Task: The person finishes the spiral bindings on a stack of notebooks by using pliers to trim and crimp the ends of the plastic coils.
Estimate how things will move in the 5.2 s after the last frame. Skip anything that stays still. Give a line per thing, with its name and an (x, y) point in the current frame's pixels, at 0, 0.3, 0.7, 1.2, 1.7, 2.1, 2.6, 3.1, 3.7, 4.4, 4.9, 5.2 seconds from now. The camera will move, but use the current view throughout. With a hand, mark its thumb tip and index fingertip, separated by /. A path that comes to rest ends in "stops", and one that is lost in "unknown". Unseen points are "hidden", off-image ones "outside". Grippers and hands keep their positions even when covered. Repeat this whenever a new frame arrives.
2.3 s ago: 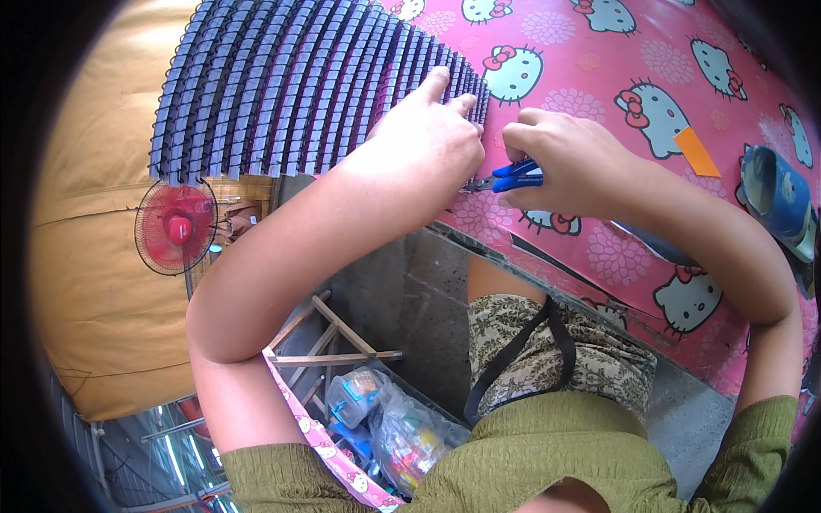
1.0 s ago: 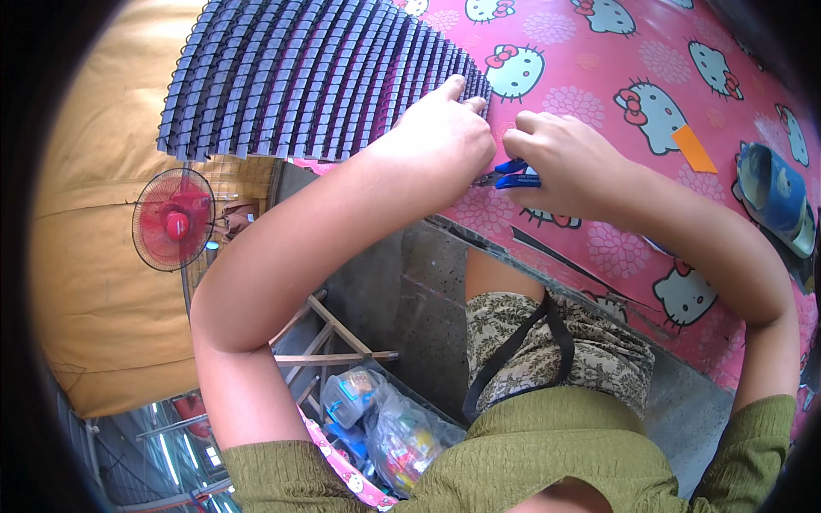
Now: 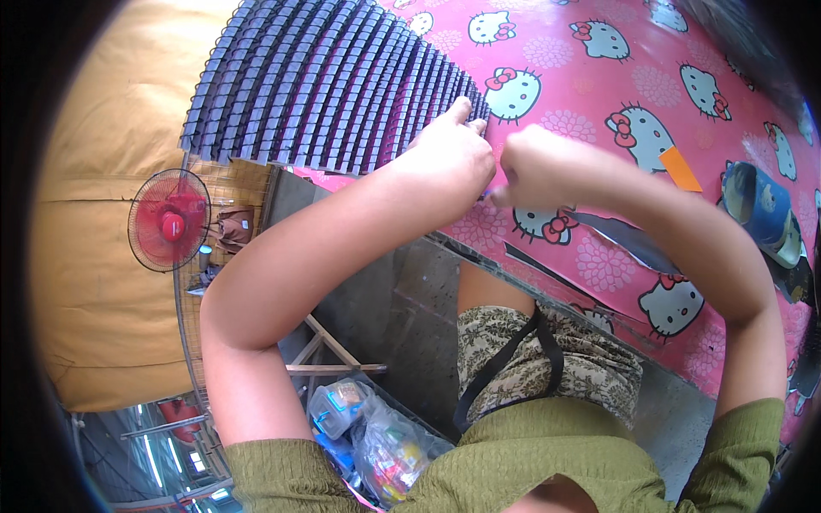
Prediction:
blue-handled pliers: (493, 194) (514, 181) (593, 150) stops
stack of purple spiral notebooks: (327, 87) (327, 87) (327, 87) (344, 84) (388, 53) (383, 38) (366, 40) (309, 54) (346, 29) (377, 50) (383, 57) (346, 57)
left hand: (446, 187)/(459, 170) (460, 216)/(474, 181) (350, 171)/(362, 163) (400, 148)/(427, 129) (410, 157)/(409, 152) (388, 132)/(372, 136) (382, 103)/(341, 105) (416, 87)/(323, 65) (363, 9)/outside (368, 122)/(407, 118) (450, 189)/(457, 170) (340, 149)/(366, 119)
right hand: (503, 205)/(508, 182) (526, 194)/(545, 164) (503, 206)/(530, 119) (470, 56)/(453, 99) (495, 55)/(480, 66) (503, 46)/(488, 61) (479, 30)/(461, 33) outside outside (520, 58)/(492, 86) (484, 14)/(466, 38) outside/(506, 33)

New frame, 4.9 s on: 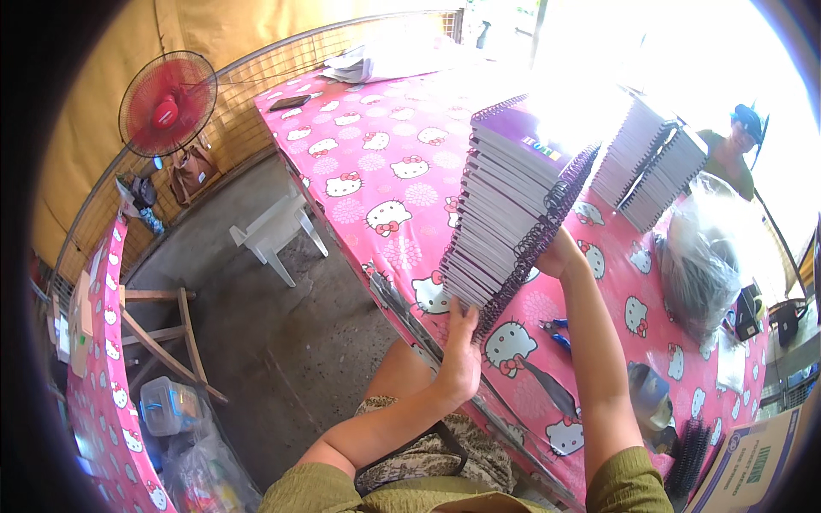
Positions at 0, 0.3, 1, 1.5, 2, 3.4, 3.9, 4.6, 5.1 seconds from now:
blue-handled pliers: (555, 332) (555, 332) (566, 328) (603, 286) (615, 243) (586, 246) (596, 265) (564, 263) (565, 268)
stack of purple spiral notebooks: (516, 212) (512, 205) (522, 193) stops
left hand: (461, 305)/(454, 291) (415, 225)/(433, 215) (414, 206)/(399, 191) (544, 228)/(517, 186) (536, 216)/(523, 193) (513, 194)/(500, 194) (517, 219)/(495, 207) (517, 229)/(490, 203) (520, 240)/(492, 213)
right hand: (544, 205)/(517, 207) (583, 208)/(549, 228) (548, 331)/(574, 288) (580, 298)/(592, 273) (572, 247)/(599, 208) (547, 257)/(593, 228) (552, 265)/(596, 256) (529, 268)/(569, 269) (529, 277)/(571, 257)

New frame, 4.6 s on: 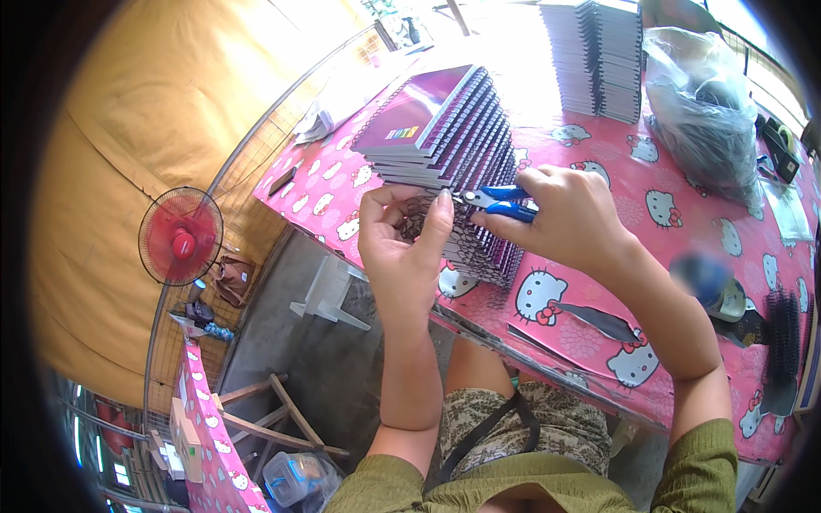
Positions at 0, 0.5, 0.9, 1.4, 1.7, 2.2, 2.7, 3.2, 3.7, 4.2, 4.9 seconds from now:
blue-handled pliers: (498, 201) (503, 205) (518, 213) (513, 218) (512, 227) (519, 234) (527, 244) (528, 247) (525, 250) (512, 252) (527, 259)
bunch of black coil offcuts: (410, 223) (417, 226) (418, 230) (424, 238) (421, 238) (419, 246) (424, 253) (433, 258) (440, 260) (444, 261) (437, 269)
left hand: (442, 196)/(411, 189) (451, 204)/(421, 195) (450, 210)/(424, 201) (459, 222)/(430, 212) (454, 223)/(426, 212) (456, 232)/(427, 220) (460, 238)/(434, 228) (467, 245)/(438, 236) (471, 254)/(442, 241) (478, 257)/(446, 240) (472, 261)/(441, 245)
right hand: (484, 222)/(533, 200) (492, 228)/(529, 189) (503, 227)/(549, 204) (502, 238)/(541, 202) (504, 246)/(547, 232) (510, 255)/(547, 231) (515, 258)/(553, 236) (516, 259)/(552, 236) (517, 264)/(548, 238) (509, 269)/(543, 249) (519, 277)/(553, 258)

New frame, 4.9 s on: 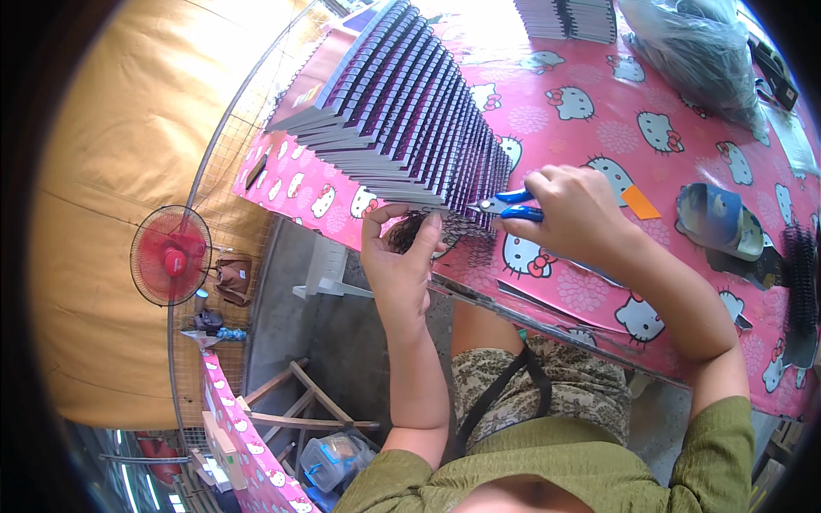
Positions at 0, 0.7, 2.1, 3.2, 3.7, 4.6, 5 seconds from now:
blue-handled pliers: (508, 205) (497, 209) (507, 217) (523, 226) (529, 226) (531, 222) (530, 230)
bunch of black coil offcuts: (405, 233) (426, 235) (446, 241) (451, 246) (459, 247) stops
left hand: (442, 218)/(407, 206) (454, 222)/(422, 210) (472, 230)/(445, 223) (480, 240)/(451, 231) (485, 242)/(458, 236) stops
right hand: (501, 227)/(538, 200) (496, 227)/(529, 201) (505, 233)/(536, 207) (524, 242)/(550, 218) (529, 239)/(554, 216) (534, 236)/(552, 203) (535, 244)/(561, 221)

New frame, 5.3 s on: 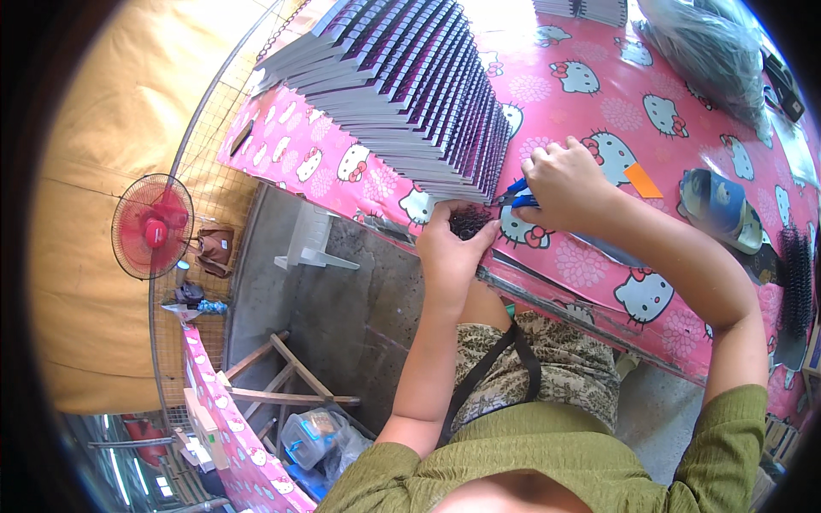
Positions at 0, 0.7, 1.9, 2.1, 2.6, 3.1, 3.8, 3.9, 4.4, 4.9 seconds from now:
blue-handled pliers: (517, 195) (622, 171) (586, 175) (587, 172) (595, 190) (452, 63) (456, 72) (448, 67) (447, 82) (443, 93)
bunch of black coil offcuts: (470, 222) (533, 183) hidden hidden hidden hidden hidden hidden hidden hidden
left hand: (491, 221)/(465, 208) (558, 175)/(549, 166) (722, 10)/(717, 10) unknown
right hand: (525, 211)/(546, 181) (629, 138)/(598, 162) (582, 144)/(557, 177) (585, 140)/(561, 175) (590, 170)/(574, 192) (453, 97)/(454, 31) (458, 98)/(457, 57) (465, 96)/(454, 29) (452, 90)/(461, 71) (455, 102)/(465, 88)

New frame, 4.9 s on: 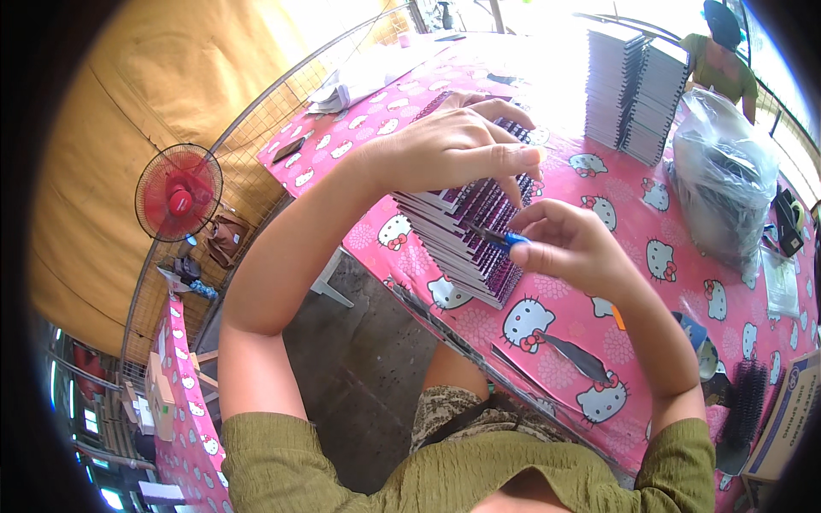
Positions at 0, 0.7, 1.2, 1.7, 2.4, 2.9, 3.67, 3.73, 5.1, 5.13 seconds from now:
blue-handled pliers: (505, 239) (519, 251) (509, 256) (523, 262) (525, 263) (514, 276) stops
left hand: (537, 154)/(508, 191) (532, 162)/(504, 195) (532, 174)/(486, 201) (540, 173)/(491, 196) (521, 162)/(482, 189) (524, 168)/(484, 190) (521, 173)/(484, 193) (522, 172)/(484, 192) (467, 234)/(503, 237) (465, 232)/(498, 235)
right hand: (513, 255)/(520, 235) (511, 262)/(521, 240) (509, 277)/(528, 234) (522, 279)/(540, 240) (523, 288)/(541, 243) (516, 275)/(520, 269) (517, 274)/(526, 276) (521, 282)/(531, 260) (519, 296)/(537, 258) (517, 295)/(535, 257)

